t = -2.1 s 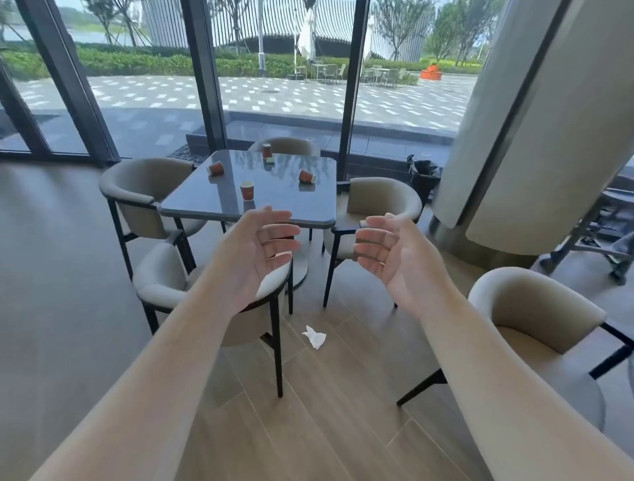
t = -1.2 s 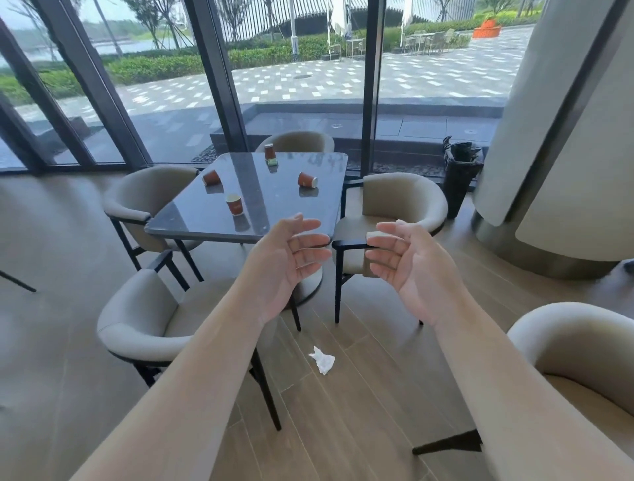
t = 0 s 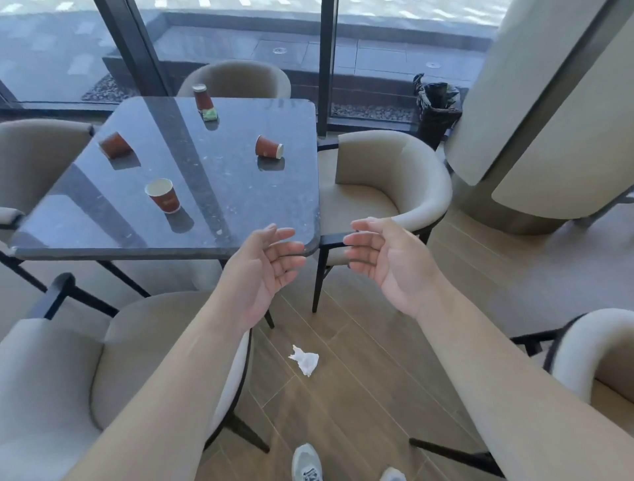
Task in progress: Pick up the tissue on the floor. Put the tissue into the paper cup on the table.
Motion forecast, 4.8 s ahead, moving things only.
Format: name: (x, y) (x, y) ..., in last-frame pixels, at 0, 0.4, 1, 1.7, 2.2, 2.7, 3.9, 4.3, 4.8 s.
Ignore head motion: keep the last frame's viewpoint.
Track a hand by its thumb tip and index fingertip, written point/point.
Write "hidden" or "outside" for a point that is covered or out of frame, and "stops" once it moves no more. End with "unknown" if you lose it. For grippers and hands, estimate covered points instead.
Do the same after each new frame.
crumpled white tissue: (305, 361) (305, 361) (305, 361) (312, 362) (311, 370) (325, 348) (372, 219) (309, 184) (246, 173)
left hand: (274, 228)/(295, 233) (298, 247)/(314, 254) (322, 305)/(328, 310) (313, 348)/(311, 349) (308, 359)/(309, 358) (317, 338)/(321, 335) (381, 215)/(376, 202) (280, 177)/(287, 177) (206, 160)/(218, 162)
right hand: (365, 222)/(351, 227) (359, 238)/(346, 243) (354, 295)/(348, 299) (336, 322)/(335, 324) (334, 328)/(333, 331) (341, 320)/(338, 324) (388, 213)/(382, 203) (311, 175)/(309, 169) (243, 164)/(241, 159)

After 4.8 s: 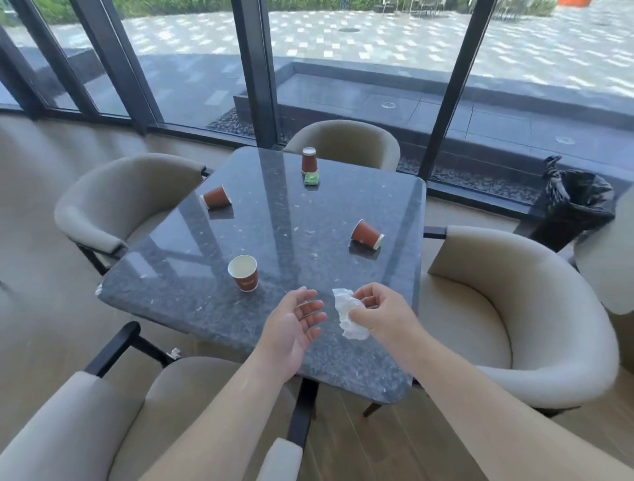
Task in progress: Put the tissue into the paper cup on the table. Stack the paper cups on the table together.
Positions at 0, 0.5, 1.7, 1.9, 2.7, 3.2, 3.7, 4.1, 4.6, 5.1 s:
crumpled white tissue: (349, 313) (327, 292) (300, 244) (295, 246) (304, 232) (321, 218) (334, 211) (330, 210) (328, 211) (344, 177)
red paper cup: (245, 274) (245, 274) (249, 270) (258, 265) (298, 236) (321, 222) (337, 216) (335, 214) (333, 215) (349, 184)
red paper cup: (367, 235) (367, 235) (367, 235) (367, 235) (367, 235) (368, 234) (370, 233) (363, 236) (358, 249) (356, 226)
left hand: (306, 292)/(319, 295) (274, 286)/(278, 287) (264, 276)/(235, 260) (268, 272)/(247, 252) (312, 250)/(299, 221) (333, 233)/(310, 207) (348, 224)/(327, 204) (345, 221)/(325, 203) (343, 223)/(323, 204) (360, 192)/(337, 173)
right hand: (351, 312)/(349, 304) (331, 294)/(328, 287) (304, 245)/(299, 241) (298, 245)/(295, 242) (302, 232)/(295, 229) (356, 218)/(354, 213) (378, 230)/(379, 223) (364, 234)/(371, 220) (360, 248)/(366, 236) (356, 228)/(361, 207)

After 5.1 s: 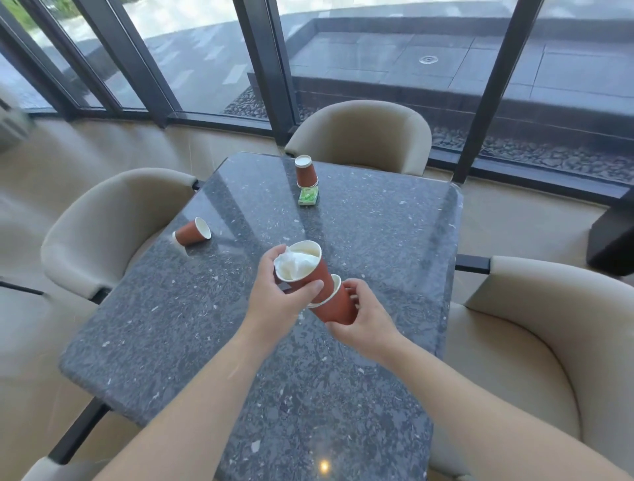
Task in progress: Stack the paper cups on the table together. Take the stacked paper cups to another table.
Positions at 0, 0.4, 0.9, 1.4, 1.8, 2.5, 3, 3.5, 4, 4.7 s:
crumpled white tissue: (295, 264) (312, 272) (334, 277) (356, 336) (388, 457) outside hidden hidden hidden hidden
red paper cup: (305, 271) (321, 278) (341, 286) (360, 351) (390, 476) outside hidden hidden hidden hidden
red paper cup: (336, 303) (336, 297) (349, 308) (362, 377) outside outside hidden hidden hidden outside
left hand: (321, 287)/(291, 248) (337, 308)/(304, 260) (353, 325)/(328, 270) (372, 410)/(346, 320) outside/(375, 428) outside unknown
right hand: (326, 325)/(336, 288) (323, 314)/(339, 277) (354, 330)/(364, 285) (378, 394)/(388, 342) outside/(433, 455) outside unknown

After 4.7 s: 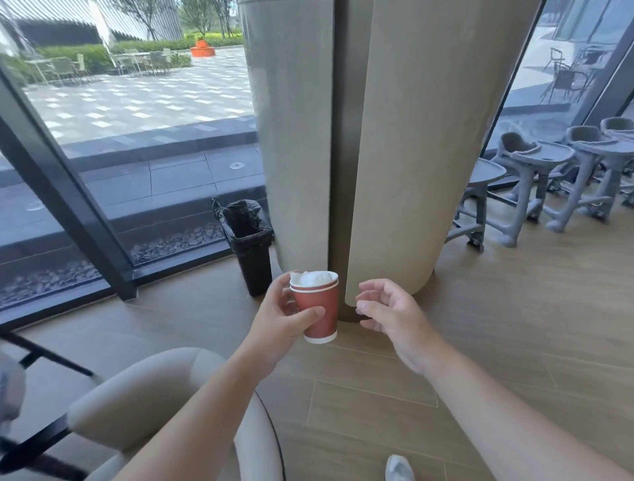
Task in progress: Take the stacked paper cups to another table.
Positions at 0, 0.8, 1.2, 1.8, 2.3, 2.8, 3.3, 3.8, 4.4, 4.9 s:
crumpled white tissue: (312, 279) (324, 195) (278, 191) (185, 168) (109, 176) (52, 171) outside outside outside outside
red paper cup: (314, 288) (326, 201) (281, 198) (189, 173) (114, 180) (57, 175) outside outside outside outside
red paper cup: (318, 312) (331, 220) (288, 212) (198, 186) (127, 191) (73, 181) outside outside outside outside
left hand: (323, 315)/(304, 276) (342, 212)/(311, 199) (299, 205)/(267, 197) (202, 176)/(176, 173) (131, 181)/(102, 183) (76, 173)/(42, 181) outside outside outside outside
right hand: (360, 304)/(358, 290) (374, 204)/(367, 199) (332, 193)/(325, 189) (227, 164)/(221, 166) (161, 171)/(154, 168) (101, 153)/(94, 156) (7, 183)/outside outside outside outside

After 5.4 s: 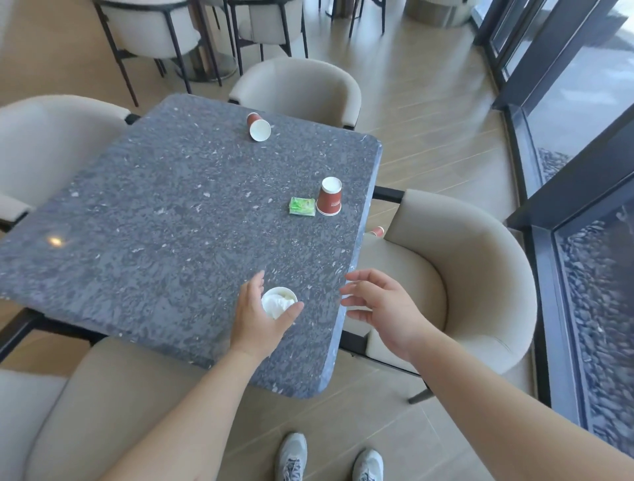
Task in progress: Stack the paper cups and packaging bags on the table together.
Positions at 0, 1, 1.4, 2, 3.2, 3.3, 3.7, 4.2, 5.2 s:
red paper cup: (330, 196) (330, 196) (330, 196) (330, 196) (327, 196) (320, 194) (272, 184) (257, 195) (262, 220)
small green packet: (302, 206) (302, 206) (302, 206) (302, 206) (302, 206) (302, 206) (302, 206) (302, 206) (303, 220)
left hand: (299, 304)/(265, 275) (295, 233)/(304, 237) (259, 187)/(276, 198) (274, 176)/(284, 185) (296, 179)/(301, 186) (298, 178)/(294, 185) (268, 169)/(247, 169) (263, 184)/(237, 175) (270, 210)/(245, 201)
right hand: (349, 291)/(343, 280) (390, 259)/(376, 249) (347, 214)/(341, 205) (345, 190)/(344, 189) (335, 185)/(345, 183) (333, 182)/(339, 184) (292, 183)/(286, 189) (286, 199)/(284, 197) (312, 227)/(309, 218)

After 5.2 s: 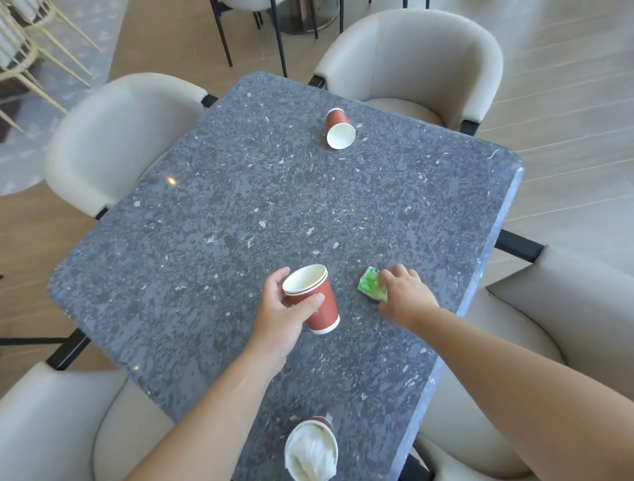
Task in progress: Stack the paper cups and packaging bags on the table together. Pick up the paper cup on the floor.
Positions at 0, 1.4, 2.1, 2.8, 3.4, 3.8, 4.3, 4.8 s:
red paper cup: (313, 299) (220, 411) (258, 445) (264, 450) (264, 450) (264, 450) hidden hidden
small green packet: (373, 284) (220, 408) (259, 448) (263, 455) (263, 455) (263, 455) hidden hidden
left hand: (322, 301)/(294, 270) (236, 437)/(199, 371) (274, 479)/(249, 427) (252, 460)/(261, 410) outside unknown
right hand: (384, 301)/(383, 281) (208, 429)/(216, 370) (267, 424)/(269, 413) (319, 447)/(313, 440) outside unknown

